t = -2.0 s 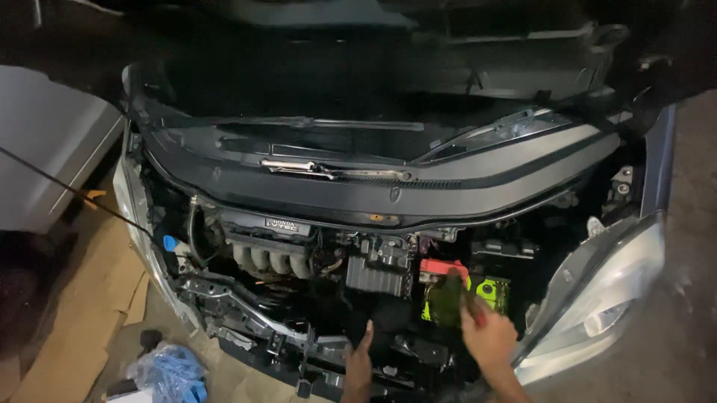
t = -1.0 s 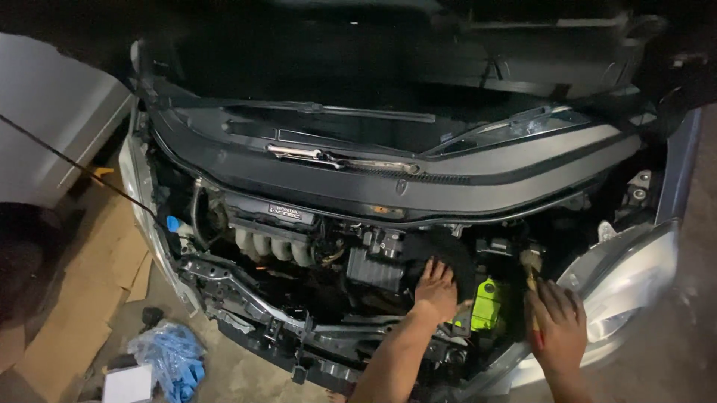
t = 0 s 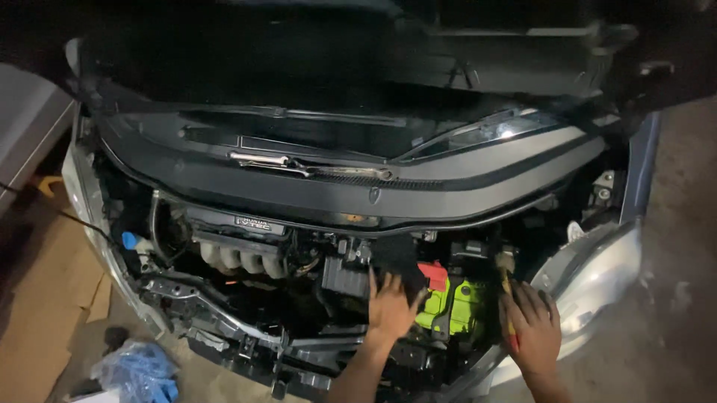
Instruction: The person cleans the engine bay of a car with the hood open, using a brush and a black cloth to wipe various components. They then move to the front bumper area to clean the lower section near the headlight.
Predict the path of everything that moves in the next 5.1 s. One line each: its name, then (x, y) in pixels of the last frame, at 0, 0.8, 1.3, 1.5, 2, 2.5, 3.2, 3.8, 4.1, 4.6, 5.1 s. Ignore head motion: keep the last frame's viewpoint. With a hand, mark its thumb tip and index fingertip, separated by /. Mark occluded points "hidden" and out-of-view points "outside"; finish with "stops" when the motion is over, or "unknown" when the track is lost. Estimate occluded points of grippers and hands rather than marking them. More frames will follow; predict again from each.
paint brush with red-tipped handle: (507, 289) (450, 337) (452, 317) (426, 324) (423, 323) (440, 320) (429, 326) (518, 273) stops
black cloth: (397, 264) (393, 308) (386, 317) (375, 322) (374, 320) (374, 322) (380, 320) (417, 291) (418, 294) (439, 296) (464, 301)
left hand: (431, 295)/(413, 279) (395, 358)/(393, 344) (380, 340)/(384, 343) (350, 333)/(352, 342) (352, 331)/(354, 327) (355, 330)/(352, 338) (361, 327)/(360, 324) (438, 348)/(426, 321) (436, 352)/(429, 325) (468, 316)/(462, 327) (495, 355)/(471, 325)
right hand: (504, 309)/(503, 291) (465, 346)/(466, 344) (466, 334)/(460, 329) (440, 343)/(436, 338) (433, 346)/(423, 340) (455, 348)/(441, 334) (443, 349)/(434, 344) (508, 298)/(511, 276) stops

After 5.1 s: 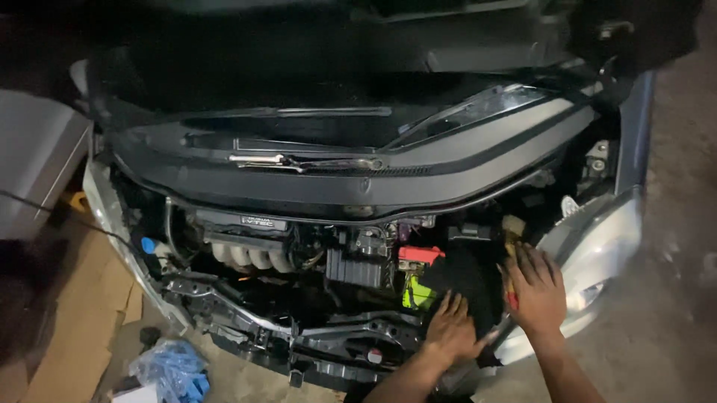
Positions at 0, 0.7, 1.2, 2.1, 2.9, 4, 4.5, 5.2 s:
paint brush with red-tipped handle: (512, 250) (511, 251) (511, 251) (509, 251) (501, 277) (402, 354) (420, 347) (407, 367)
black cloth: (464, 287) (457, 305) (457, 303) (458, 303) (405, 347) (332, 322) stops
left hand: (495, 338)/(473, 310) (491, 360)/(464, 329) (475, 372)/(480, 343) (480, 353)/(466, 330) (372, 357)/(382, 340) (342, 363)/(339, 367) stops
right hand: (503, 276)/(505, 255) (502, 274)/(506, 257) (502, 270)/(506, 255) (498, 270)/(505, 255) (496, 290)/(495, 282) (405, 375)/(402, 374) (415, 366)/(414, 360) (402, 400)/(407, 385)

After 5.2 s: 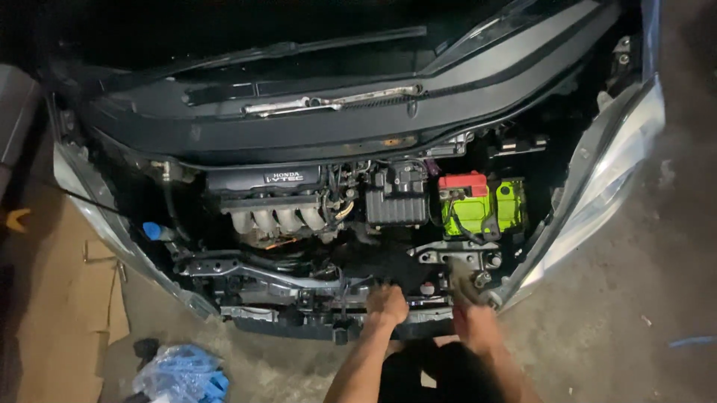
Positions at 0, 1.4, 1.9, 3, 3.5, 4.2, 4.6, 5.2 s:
paint brush with red-tipped handle: (463, 289) (467, 300) (466, 293) (461, 262) (434, 252) (444, 276) (431, 285) (400, 270)
black cloth: (381, 266) (388, 266) (383, 266) (385, 271) (378, 275) (366, 269) (369, 272) (347, 285)
left hand: (399, 303)/(397, 306) (403, 296)/(397, 295) (403, 297)/(395, 298) (403, 302)/(393, 291) (376, 298)/(377, 297) (381, 303)/(374, 303) (374, 302)/(372, 297) (347, 311)/(341, 300)
right hand: (466, 318)/(466, 306) (468, 322)/(469, 324) (474, 306)/(477, 311) (457, 272)/(447, 261) (437, 248)/(435, 243) (444, 294)/(440, 283) (431, 303)/(432, 299) (403, 266)/(404, 265)

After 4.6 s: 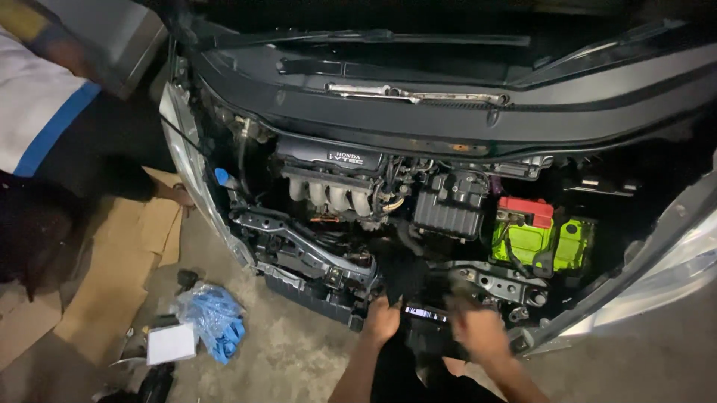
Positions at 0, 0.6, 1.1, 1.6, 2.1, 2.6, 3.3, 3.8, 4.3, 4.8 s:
paint brush with red-tipped handle: (459, 302) (432, 277) (432, 263) (417, 290) (382, 308) (369, 296) (355, 286) (375, 349) (445, 374) (497, 376)
black cloth: (400, 271) (375, 277) (354, 282) (348, 273) (336, 276) (315, 266) (306, 250) (380, 265) (376, 266) (415, 268)
left hand: (396, 301)/(395, 296) (368, 301)/(365, 289) (356, 301)/(351, 292) (342, 289)/(343, 285) (331, 286)/(330, 289) (306, 273)/(307, 280) (312, 269)/(312, 277) (383, 296)/(400, 272) (400, 291)/(414, 266) (434, 291)/(443, 263)
right hand: (454, 320)/(457, 317) (435, 274)/(437, 274) (433, 251)/(437, 266) (414, 298)/(419, 317) (386, 329)/(383, 327) (366, 312)/(366, 308) (345, 309)/(350, 289) (369, 346)/(372, 341) (451, 365)/(444, 363) (504, 378)/(495, 377)

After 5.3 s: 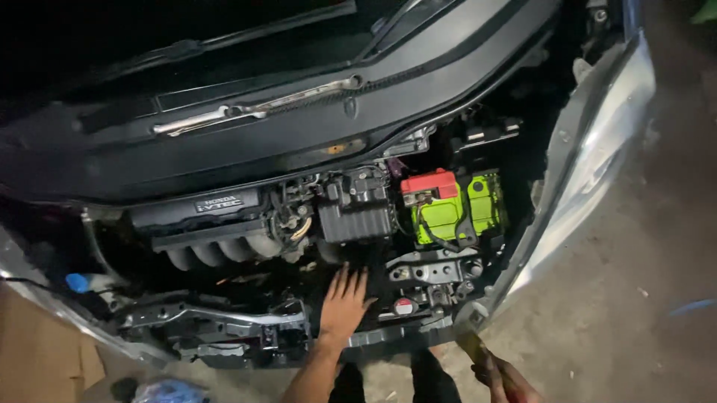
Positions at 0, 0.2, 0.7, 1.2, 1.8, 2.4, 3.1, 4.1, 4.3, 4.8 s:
paint brush with red-tipped handle: (482, 358) (490, 358) (487, 362) (529, 362) (517, 352) (527, 365) (465, 362) (262, 361) (303, 337) (289, 349)
black cloth: (352, 287) (363, 290) (407, 289) (381, 294) (427, 263) (454, 277) (341, 302) (192, 315) (193, 308) (200, 311)
left hand: (380, 298)/(369, 268) (401, 285)/(392, 258) (445, 288)/(438, 262) (361, 309)/(383, 280) (451, 276)/(455, 282) (442, 286)/(444, 282) (326, 316)/(322, 299) (174, 346)/(187, 316) (180, 336)/(183, 314) (185, 337)/(192, 311)
right hand: (489, 356)/(479, 355) (497, 358)/(487, 353) (495, 356)/(486, 353) (537, 367)/(534, 360) (529, 352)/(521, 355) (535, 359)/(526, 358) (473, 362)/(464, 359) (264, 373)/(263, 358) (290, 350)/(300, 351) (279, 375)/(286, 352)

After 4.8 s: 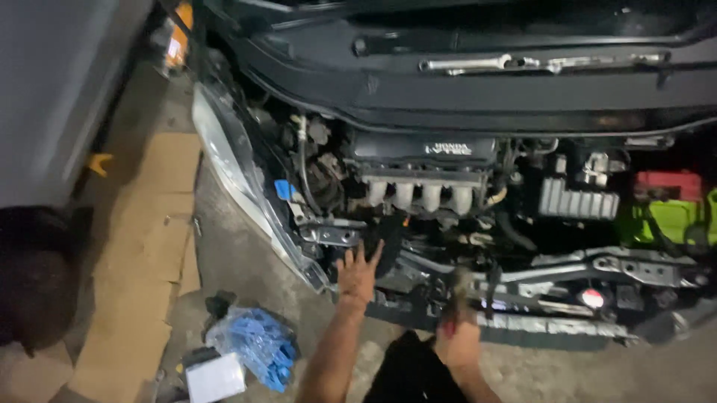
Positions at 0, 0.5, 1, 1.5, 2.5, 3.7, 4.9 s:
paint brush with red-tipped handle: (456, 302) (469, 298) (384, 284) (401, 290) (416, 297) (475, 379) (473, 319)
black cloth: (383, 243) (349, 250) (337, 236) (337, 230) (336, 232) (457, 264) (387, 261)
left hand: (365, 263)/(377, 241) (349, 260)/(331, 249) (320, 239)/(329, 227) (319, 238)/(333, 224) (319, 244)/(331, 226) (447, 295)/(465, 286) (387, 279)/(390, 264)
right hand: (442, 323)/(453, 304) (462, 297)/(462, 301) (386, 298)/(390, 310) (395, 305)/(407, 290) (407, 302)/(410, 303) (486, 379)/(479, 376) (473, 324)/(474, 327)

